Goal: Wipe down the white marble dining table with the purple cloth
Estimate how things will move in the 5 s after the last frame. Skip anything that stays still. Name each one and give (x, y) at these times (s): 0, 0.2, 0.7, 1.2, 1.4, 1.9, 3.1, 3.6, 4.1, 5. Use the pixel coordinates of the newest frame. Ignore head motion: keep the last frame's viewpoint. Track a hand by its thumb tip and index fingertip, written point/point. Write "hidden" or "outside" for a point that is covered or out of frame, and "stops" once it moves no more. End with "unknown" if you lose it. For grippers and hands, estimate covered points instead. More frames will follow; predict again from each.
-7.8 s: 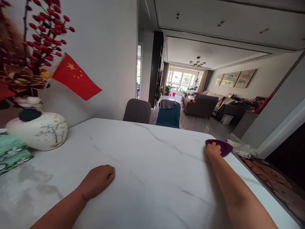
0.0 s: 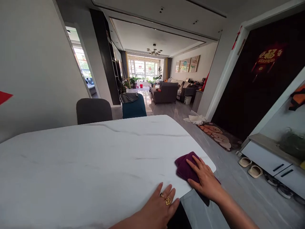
purple cloth: (191, 169) (194, 169) (183, 137) (182, 136) (192, 153) (191, 149) (201, 160) (177, 128) (181, 132) (202, 160)
left hand: (172, 226)/(179, 200) (174, 214)/(182, 194) (172, 203)/(179, 195) (172, 205)/(180, 196) (170, 206)/(180, 195) (171, 203)/(179, 194) (169, 207)/(180, 195) unknown
right hand: (190, 179)/(187, 162) (199, 180)/(193, 167) (181, 139)/(182, 134) (182, 141)/(181, 135) (192, 160)/(189, 151) (189, 154)/(188, 146) (201, 165)/(198, 156) (176, 129)/(177, 126) (180, 136)/(180, 132) (201, 166)/(198, 157)

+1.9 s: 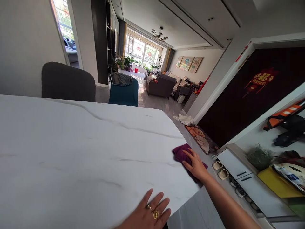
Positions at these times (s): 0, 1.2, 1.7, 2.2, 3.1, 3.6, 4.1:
purple cloth: (186, 156) (195, 169) (173, 128) (176, 134) (196, 169) (197, 171) (199, 175)
right hand: (184, 161)/(183, 151) (194, 175)/(192, 165) (171, 130)/(172, 126) (175, 138)/(175, 133) (195, 177)/(192, 166) (196, 181)/(193, 167) (203, 187)/(199, 171)

